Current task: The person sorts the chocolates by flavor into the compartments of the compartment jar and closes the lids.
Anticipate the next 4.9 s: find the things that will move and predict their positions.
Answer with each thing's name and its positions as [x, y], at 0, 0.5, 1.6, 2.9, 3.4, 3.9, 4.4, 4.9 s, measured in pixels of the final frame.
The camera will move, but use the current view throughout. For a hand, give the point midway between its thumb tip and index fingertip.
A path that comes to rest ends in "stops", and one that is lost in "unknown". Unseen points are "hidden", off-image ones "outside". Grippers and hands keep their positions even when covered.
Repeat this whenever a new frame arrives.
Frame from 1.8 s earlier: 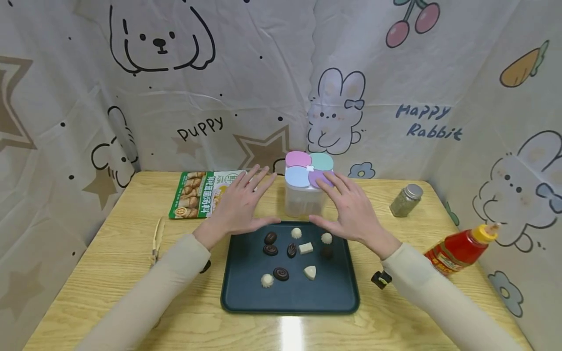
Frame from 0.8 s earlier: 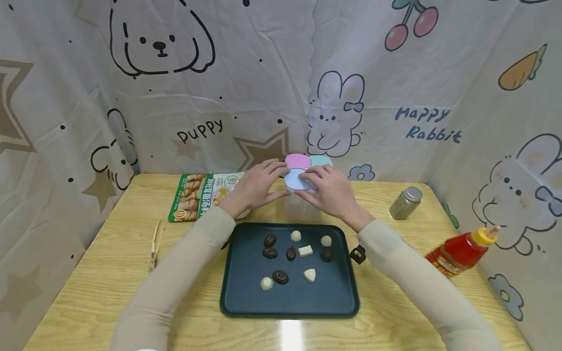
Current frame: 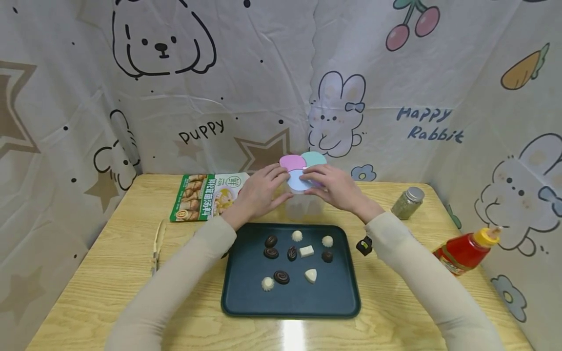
left hand: [290, 185] [294, 182] [292, 183] [292, 183] [292, 183] [291, 184] [284, 186] [231, 213]
right hand: [302, 186] [308, 186] [301, 188] [303, 185] [312, 176] [316, 167] stops

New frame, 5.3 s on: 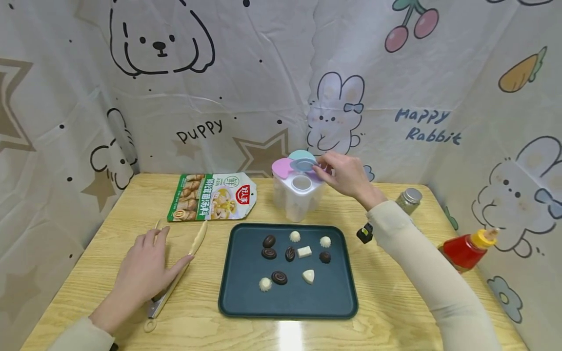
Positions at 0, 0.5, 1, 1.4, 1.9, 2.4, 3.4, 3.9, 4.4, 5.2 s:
metal tongs with cream tips: [175, 267] [175, 267] [171, 265] [173, 262] [186, 243] [209, 237] [227, 243] [231, 242] [233, 238] [234, 228]
oval dark chocolate: [269, 241] [269, 241] [269, 241] [269, 241] [269, 241] [269, 241] [269, 241] [269, 238] [270, 233] [273, 220]
left hand: [183, 240] [166, 271] [173, 271] [175, 265] [190, 242] [210, 235] [227, 242] [231, 243] [232, 239] [234, 227]

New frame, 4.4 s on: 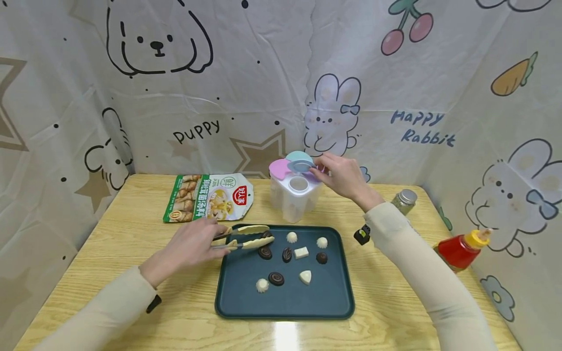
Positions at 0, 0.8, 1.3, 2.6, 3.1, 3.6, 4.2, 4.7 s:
metal tongs with cream tips: [231, 239] [232, 228] [245, 193] [252, 192] [225, 224] [223, 246] [224, 254] [225, 245]
oval dark chocolate: [267, 234] [271, 220] [284, 186] [296, 213] stops
left hand: [229, 240] [231, 228] [239, 197] [243, 195] [221, 223] [221, 245] [223, 252] [224, 244]

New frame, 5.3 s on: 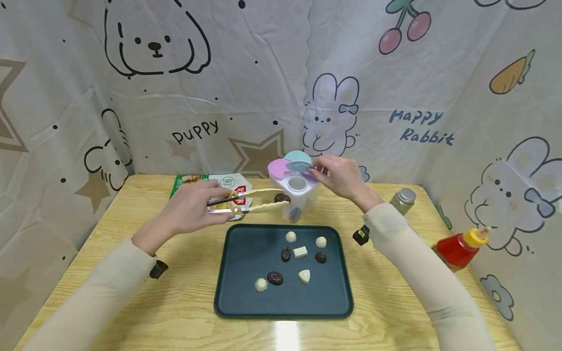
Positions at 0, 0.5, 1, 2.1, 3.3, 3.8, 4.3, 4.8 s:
metal tongs with cream tips: [237, 203] [251, 184] [258, 183] [224, 240] [235, 257] [234, 257] [235, 221] [243, 188]
oval dark chocolate: [281, 198] [295, 178] [298, 178] [289, 208] stops
oval swirled dark chocolate: [275, 278] [275, 278] [275, 278] [275, 278] [275, 278] [274, 267] [279, 221] [289, 183]
left hand: [233, 205] [248, 187] [255, 184] [222, 240] [234, 255] [233, 255] [231, 220] [240, 190]

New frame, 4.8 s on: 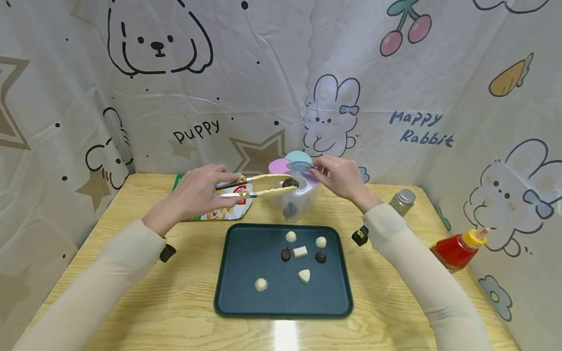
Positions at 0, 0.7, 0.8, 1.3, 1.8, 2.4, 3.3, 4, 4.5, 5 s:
metal tongs with cream tips: [244, 187] [254, 182] [254, 182] [245, 194] [237, 235] [243, 250] [242, 240] [247, 185] [253, 182] [254, 187]
oval ridged dark chocolate: [285, 253] [285, 253] [285, 253] [285, 253] [285, 253] [285, 253] [287, 239] [294, 176] [297, 176] hidden
left hand: [241, 190] [252, 184] [253, 184] [242, 198] [236, 235] [242, 249] [242, 239] [243, 188] [252, 184] [252, 190]

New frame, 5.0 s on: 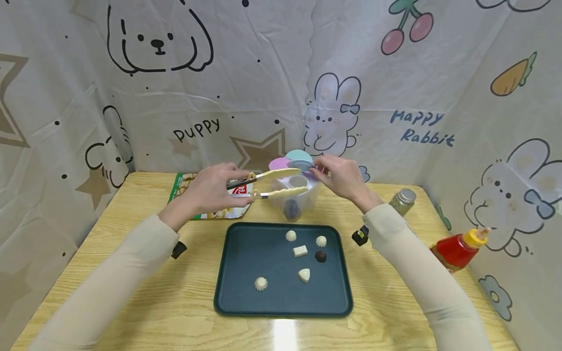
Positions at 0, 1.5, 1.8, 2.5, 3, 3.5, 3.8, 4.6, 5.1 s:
metal tongs with cream tips: [255, 186] [282, 247] [284, 247] [261, 228] [252, 192] [253, 187] [248, 192] [189, 232] [170, 245]
round dark chocolate: [321, 256] [321, 256] [322, 255] [306, 225] [300, 182] [297, 180] hidden hidden hidden
left hand: [252, 189] [282, 246] [284, 246] [260, 229] [250, 195] [252, 190] [245, 194] [189, 232] [170, 250]

